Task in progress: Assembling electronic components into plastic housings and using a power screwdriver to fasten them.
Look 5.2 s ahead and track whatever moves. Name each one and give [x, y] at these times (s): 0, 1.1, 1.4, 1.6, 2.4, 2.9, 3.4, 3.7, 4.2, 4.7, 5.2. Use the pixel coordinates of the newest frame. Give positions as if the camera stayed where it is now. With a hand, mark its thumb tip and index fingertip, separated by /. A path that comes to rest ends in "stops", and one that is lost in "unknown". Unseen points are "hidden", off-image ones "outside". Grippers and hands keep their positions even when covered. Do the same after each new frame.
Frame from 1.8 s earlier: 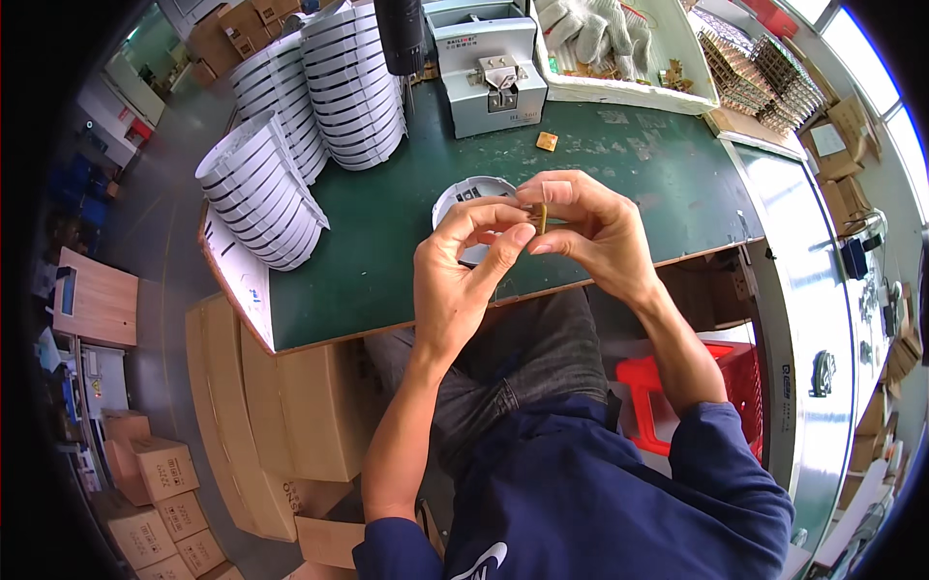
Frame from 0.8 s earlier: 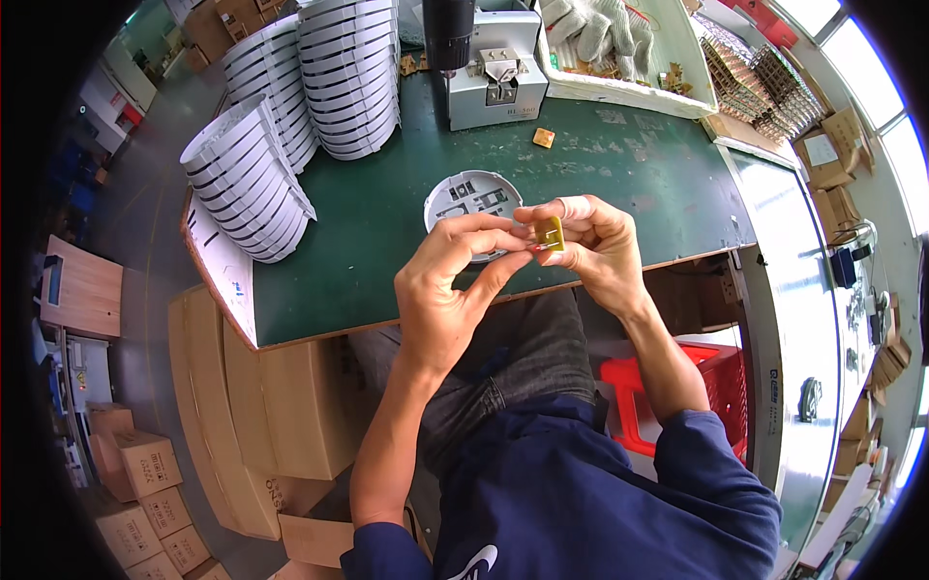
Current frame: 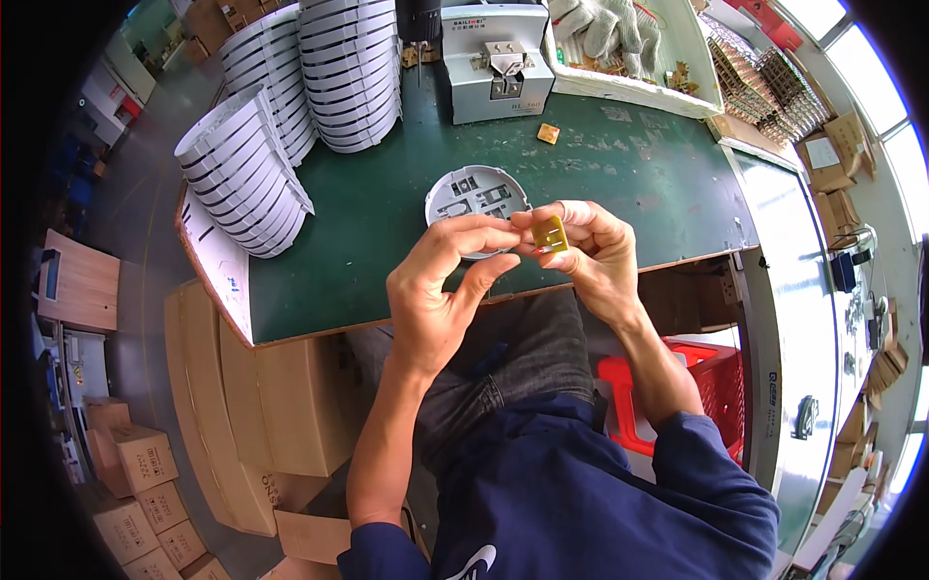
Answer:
round gray plastic housing: [478, 209] [484, 212] [483, 213] [485, 213] [480, 217] [478, 217] [485, 216] [485, 220] [489, 218] stops
small green and tan circuit board: [550, 235] [463, 180] [459, 182] [468, 183] stops
black power screwdriver: [418, 14] [418, 14] [418, 14] [418, 14] [487, 4] [512, 14] [505, 52] [511, 60] [513, 63] [513, 70] [502, 72]
left hand: [513, 257]/[507, 240] [518, 251]/[445, 173] [515, 250]/[446, 175] [514, 254]/[448, 180] [507, 255]/[453, 188] [504, 256]/[451, 190] [510, 254]/[458, 185] [499, 235]/[429, 172] [525, 268]/[451, 179] unknown
right hand: [544, 266]/[535, 210] [480, 188]/[466, 162] [482, 188]/[464, 164] [485, 185]/[471, 160] outside outside [455, 45]/[452, 42] [431, 35]/[428, 25] [458, 40]/[464, 9] [453, 49]/[457, 50] [433, 81]/[437, 63]

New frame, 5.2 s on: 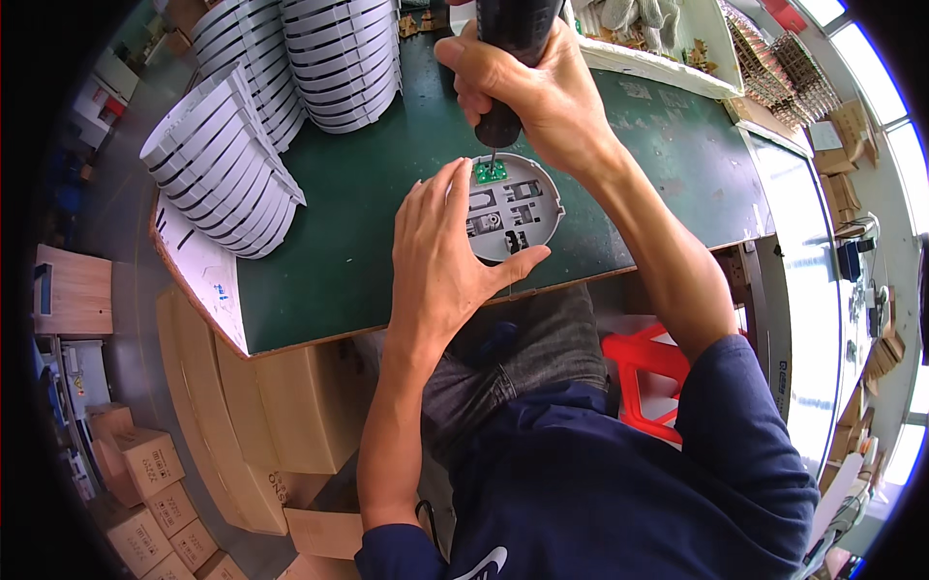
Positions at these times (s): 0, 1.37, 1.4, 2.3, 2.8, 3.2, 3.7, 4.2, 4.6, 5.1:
black power screwdriver: [512, 43] outside stops
round gray plastic housing: [190, 110] [192, 106] [188, 107] [416, 213] [395, 219] [447, 202] [489, 220] [474, 211] stops
small green and tan circuit board: [563, 109] [563, 109] [563, 109] [601, 137] [555, 154] [570, 157] [563, 194] [528, 174] [494, 203] [495, 162]
left hand: [536, 251]/[467, 161] [208, 122]/[200, 85] [206, 124]/[198, 87] [313, 220]/[422, 152] [290, 221]/[413, 161] [486, 226]/[436, 166] [545, 228]/[527, 205] [484, 217]/[456, 177] [477, 218]/[472, 200] [488, 240]/[439, 175]
right hand: [437, 52]/[439, 33] [756, 190]/[765, 161] [727, 156]/[728, 123] [610, 128]/[580, 102] [555, 167]/[546, 145] [570, 174]/[558, 141] [561, 219]/[547, 170] [538, 195]/[516, 151] [503, 223]/[478, 183] [504, 182]/[487, 147]

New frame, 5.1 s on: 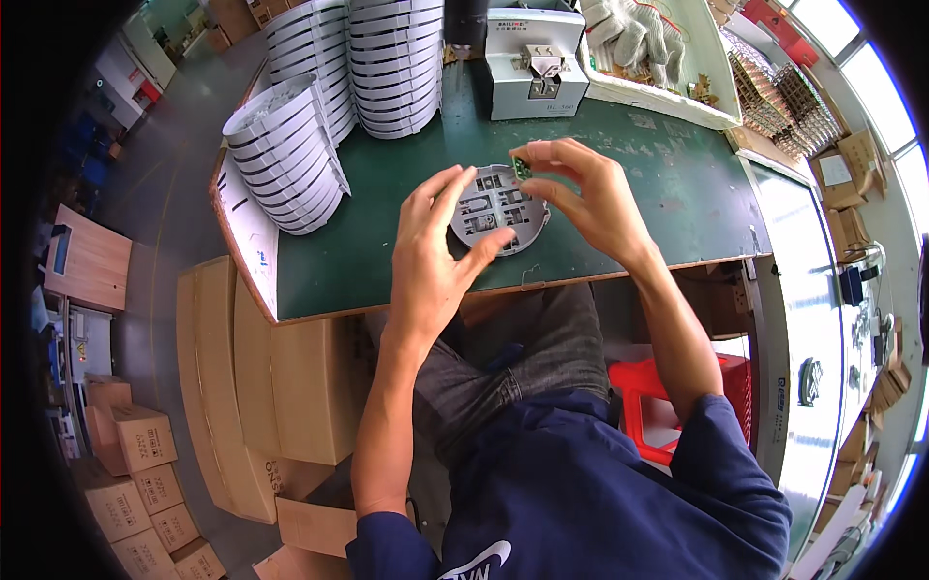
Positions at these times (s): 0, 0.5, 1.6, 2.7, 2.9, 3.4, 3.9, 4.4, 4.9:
small green and tan circuit board: [521, 168] [490, 178] [493, 176] [496, 178] [495, 178] [497, 177] [506, 195] [501, 199] [528, 192]
left hand: [511, 234]/[474, 176] [531, 245]/[465, 177] [531, 244]/[468, 180] [531, 246]/[475, 179] [531, 246]/[473, 180] [530, 246]/[476, 181] [488, 209]/[485, 192] [486, 212]/[483, 197] [499, 215]/[496, 198]
right hand: [528, 188]/[515, 158] [499, 188]/[488, 160] [496, 186]/[487, 161] [501, 185]/[492, 162] [501, 187]/[491, 165] [501, 186]/[492, 161] [515, 213]/[498, 180] [507, 219]/[493, 183] [535, 207]/[514, 172]

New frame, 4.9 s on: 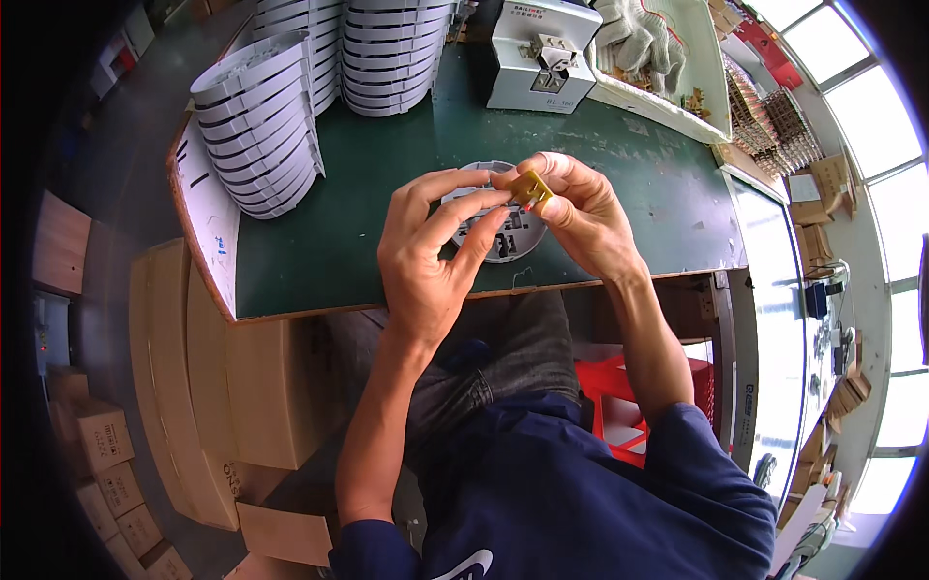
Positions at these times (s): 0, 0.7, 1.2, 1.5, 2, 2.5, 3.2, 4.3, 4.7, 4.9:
small green and tan circuit board: [530, 190] [512, 175] [492, 189] [508, 161] [493, 174] stops
left hand: [496, 212]/[496, 194] [493, 206]/[488, 185] [481, 211]/[474, 199] [490, 210]/[471, 177] [527, 245]/[465, 167] [523, 245]/[471, 180] stops
right hand: [539, 208]/[516, 167] [518, 187]/[506, 161] [502, 206]/[490, 176] [516, 181]/[512, 149] [504, 184]/[493, 156] [504, 189]/[493, 162] [503, 189]/[492, 168] [504, 189]/[499, 175] [514, 190]/[511, 172] [512, 189]/[512, 175]

